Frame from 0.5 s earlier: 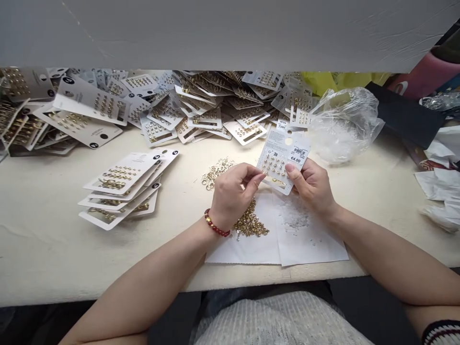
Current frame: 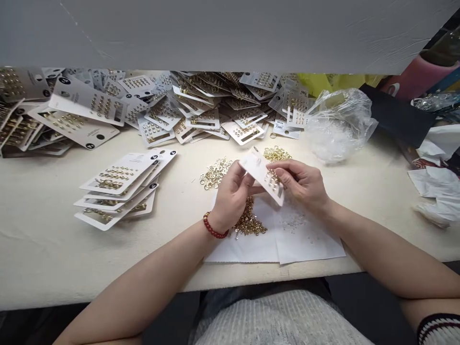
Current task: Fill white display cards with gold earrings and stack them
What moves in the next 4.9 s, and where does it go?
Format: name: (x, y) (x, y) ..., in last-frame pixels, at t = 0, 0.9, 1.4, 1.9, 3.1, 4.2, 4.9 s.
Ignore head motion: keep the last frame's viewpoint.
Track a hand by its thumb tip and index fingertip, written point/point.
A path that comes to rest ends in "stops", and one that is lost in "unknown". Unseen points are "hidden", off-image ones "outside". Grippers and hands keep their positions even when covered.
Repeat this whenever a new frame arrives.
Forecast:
white display card with gold earrings: (263, 176) (282, 159) (282, 162) (282, 162) (245, 156) (227, 147) (229, 148)
left hand: (260, 174)/(260, 171) (261, 181)/(263, 183) (260, 179)/(259, 183) (261, 180)/(262, 185) (262, 177)/(260, 174) (254, 174)/(246, 162) (255, 177)/(247, 163)
right hand: (275, 173)/(270, 167) (282, 163)/(281, 165) (282, 167)/(283, 174) (282, 167)/(283, 175) (290, 167)/(276, 164) (250, 193)/(250, 196) (258, 200)/(263, 201)

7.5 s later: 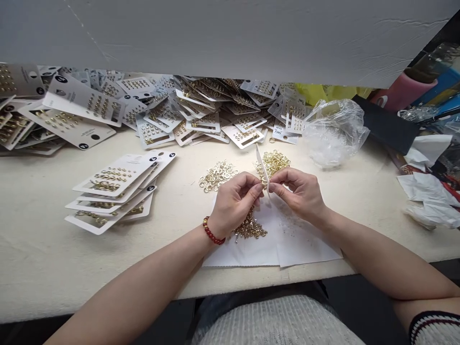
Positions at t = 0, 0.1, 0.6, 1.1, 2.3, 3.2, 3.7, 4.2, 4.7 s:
white display card with gold earrings: (263, 171) (263, 170) (262, 171) (261, 171) (258, 168) (255, 165) (261, 169) stops
left hand: (269, 187)/(262, 193) (268, 188)/(262, 194) (265, 191)/(261, 196) (265, 187)/(262, 192) (264, 183)/(258, 183) (261, 182)/(256, 180) (268, 188)/(262, 189) (266, 191)/(262, 192) (264, 191)/(262, 197)
right hand: (267, 186)/(268, 187) (266, 187)/(268, 187) (264, 189)/(267, 188) (264, 186)/(268, 182) (274, 176)/(273, 174) (275, 185)/(275, 190) (271, 185)/(271, 183) (270, 185)/(272, 185) (271, 186)/(271, 189)

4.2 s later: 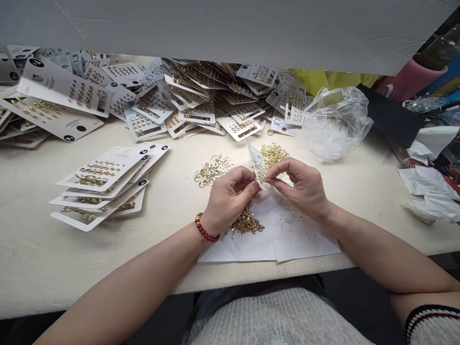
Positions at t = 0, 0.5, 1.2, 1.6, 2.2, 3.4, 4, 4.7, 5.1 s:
right hand: (267, 180)/(269, 179) (268, 181)/(268, 183) (263, 180)/(271, 172) (259, 183)/(267, 174) (261, 180)/(271, 169) (262, 178)/(264, 174) (265, 178)/(265, 173) (266, 177)/(265, 174) (269, 175)/(267, 172)

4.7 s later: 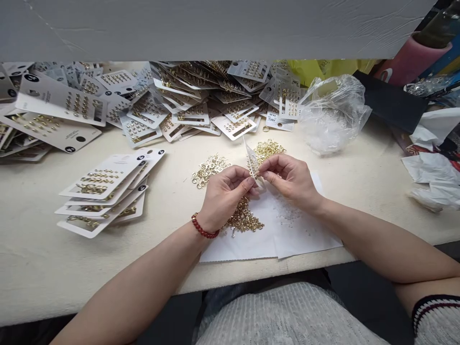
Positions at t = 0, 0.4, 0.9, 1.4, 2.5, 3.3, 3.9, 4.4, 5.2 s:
white display card with gold earrings: (252, 161) (253, 161) (262, 162) (265, 147) (279, 135) (271, 139) (261, 149) (256, 153) (218, 150)
left hand: (261, 180)/(256, 181) (260, 180)/(257, 182) (257, 183)/(260, 186) (240, 173)/(242, 177) (244, 167)/(243, 166) (250, 168)/(245, 170) (249, 169)/(247, 169) (251, 172)/(249, 174) (248, 165)/(242, 165)
right hand: (261, 174)/(261, 171) (265, 172)/(263, 169) (277, 144)/(275, 169) (279, 153)/(285, 161) (290, 138)/(295, 148) (284, 143)/(288, 152) (268, 160)/(273, 161) (264, 168)/(264, 165) (255, 198)/(253, 203)

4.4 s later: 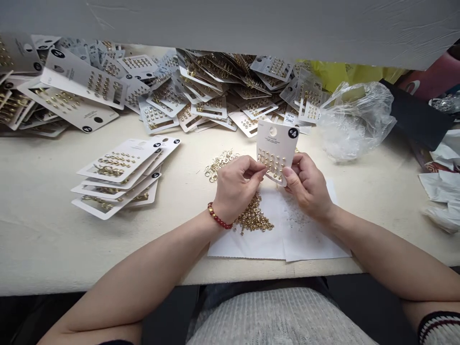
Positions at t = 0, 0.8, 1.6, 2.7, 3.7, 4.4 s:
white display card with gold earrings: (276, 152) (240, 146) (241, 147) (243, 150) (258, 167) (249, 166)
left hand: (267, 171)/(265, 173) (270, 164)/(261, 163) (272, 167)/(261, 166) (269, 170)/(262, 165) (271, 176)/(267, 173) (262, 166)/(262, 164)
right hand: (283, 169)/(282, 166) (266, 197)/(263, 202) (275, 190)/(276, 193) (282, 174)/(279, 179) (274, 171)/(278, 176) (275, 174)/(277, 173)

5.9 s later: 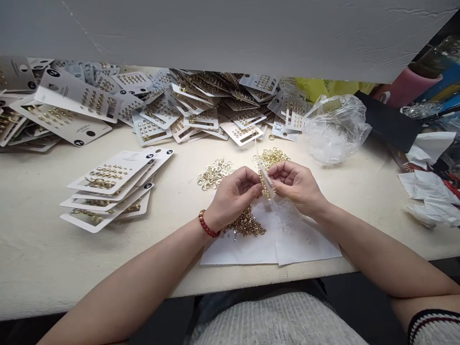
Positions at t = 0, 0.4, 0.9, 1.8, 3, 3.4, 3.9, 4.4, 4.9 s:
white display card with gold earrings: (264, 176) (287, 161) (279, 162) (236, 150) (243, 155) (248, 157) (253, 162) (256, 165) (257, 164)
left hand: (269, 189)/(265, 186) (258, 180)/(269, 177) (266, 185)/(268, 183) (255, 176)/(250, 167) (260, 185)/(252, 175) (264, 190)/(259, 175) (259, 183)/(259, 177) stops
right hand: (263, 184)/(268, 176) (278, 180)/(270, 167) (271, 186)/(265, 174) (277, 179)/(265, 176) (295, 229)/(295, 236) (298, 228)/(296, 236) (266, 177)/(272, 173) stops

